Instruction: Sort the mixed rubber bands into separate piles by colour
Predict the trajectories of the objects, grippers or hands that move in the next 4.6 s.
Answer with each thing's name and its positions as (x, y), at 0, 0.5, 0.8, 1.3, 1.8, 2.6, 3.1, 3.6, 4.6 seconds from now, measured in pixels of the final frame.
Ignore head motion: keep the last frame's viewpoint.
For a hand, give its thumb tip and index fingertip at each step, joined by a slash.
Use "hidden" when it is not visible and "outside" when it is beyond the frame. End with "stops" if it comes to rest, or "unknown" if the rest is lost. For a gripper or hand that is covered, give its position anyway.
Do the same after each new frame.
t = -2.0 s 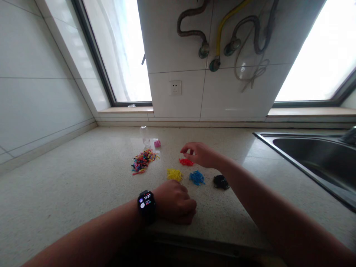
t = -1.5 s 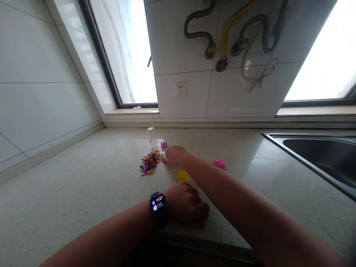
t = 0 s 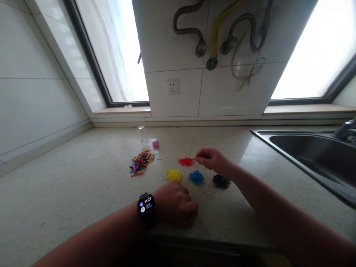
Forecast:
black rubber band: hidden hidden hidden hidden hidden hidden hidden (144, 158) (171, 167)
left hand: (195, 213)/(186, 211) (196, 212)/(187, 211) (196, 212)/(186, 211) (196, 213)/(187, 210) (195, 211)/(186, 210) (168, 161)/(167, 162) (142, 154)/(142, 156) (145, 158)/(142, 159) (170, 168)/(167, 168)
right hand: (195, 159)/(195, 161) (197, 162)/(197, 163) (196, 162)/(196, 164) (180, 170)/(180, 169) (208, 150)/(206, 152) (216, 148)/(214, 151) (215, 150)/(213, 153) stops

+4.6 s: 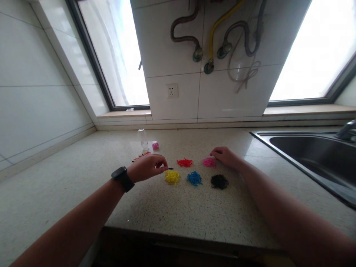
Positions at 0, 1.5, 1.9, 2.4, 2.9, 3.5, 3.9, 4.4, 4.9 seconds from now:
black rubber band: (170, 168) (209, 176) (206, 176) (207, 175) (210, 176) (214, 177) (214, 176) hidden hidden
left hand: (168, 168)/(165, 169) (217, 178)/(211, 179) (211, 229)/(215, 229) (208, 233)/(216, 235) (208, 235)/(217, 235) (208, 235)/(216, 236) (208, 235)/(217, 235) (209, 235)/(217, 235) (209, 235)/(214, 234)
right hand: (212, 153)/(210, 157) (211, 155)/(210, 157) (211, 155)/(210, 157) (212, 174)/(208, 175) (216, 178)/(217, 176) (221, 182)/(217, 177) (220, 180)/(217, 176) (218, 178)/(214, 175) (215, 155)/(215, 157)

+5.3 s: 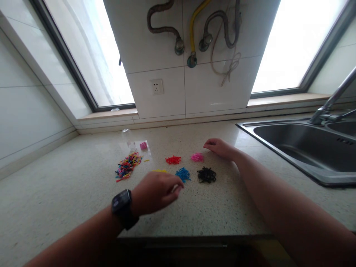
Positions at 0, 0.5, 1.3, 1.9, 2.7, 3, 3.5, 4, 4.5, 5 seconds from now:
yellow rubber band: (146, 160) (146, 160) (146, 160) (151, 176) hidden hidden hidden hidden hidden hidden
red rubber band: hidden hidden hidden hidden (126, 177) (126, 177) (126, 177) (126, 177) (127, 177) (138, 168)
left hand: (179, 189)/(182, 190) (143, 159)/(143, 159) (144, 160)/(144, 161) (149, 175)/(147, 177) (195, 240)/(187, 232) (198, 240)/(185, 235) (198, 239)/(186, 235) (200, 243)/(190, 231) (201, 241)/(194, 228) (200, 242)/(187, 234)
right hand: (205, 147)/(204, 148) (204, 147)/(204, 149) (204, 148)/(204, 150) (204, 148)/(204, 150) (203, 148)/(204, 151) (203, 149)/(203, 151) (164, 156)/(165, 157) (129, 180)/(129, 178) (126, 177)/(132, 174) (138, 168)/(139, 167)

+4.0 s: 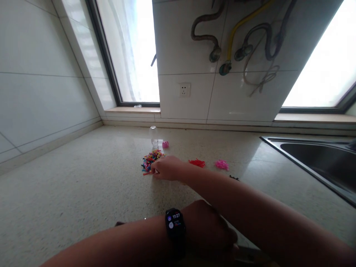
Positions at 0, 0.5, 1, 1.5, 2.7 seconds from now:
red rubber band: (151, 174) (152, 173) (163, 165) (204, 159) hidden
left hand: (236, 254)/(222, 239) (237, 252)/(226, 237) (237, 253)/(220, 241) (235, 251)/(219, 241) (230, 247)/(217, 241)
right hand: (156, 176)/(155, 174) (154, 173)/(157, 170) (165, 166)/(165, 166) (206, 157)/(205, 158) (225, 157)/(222, 157)

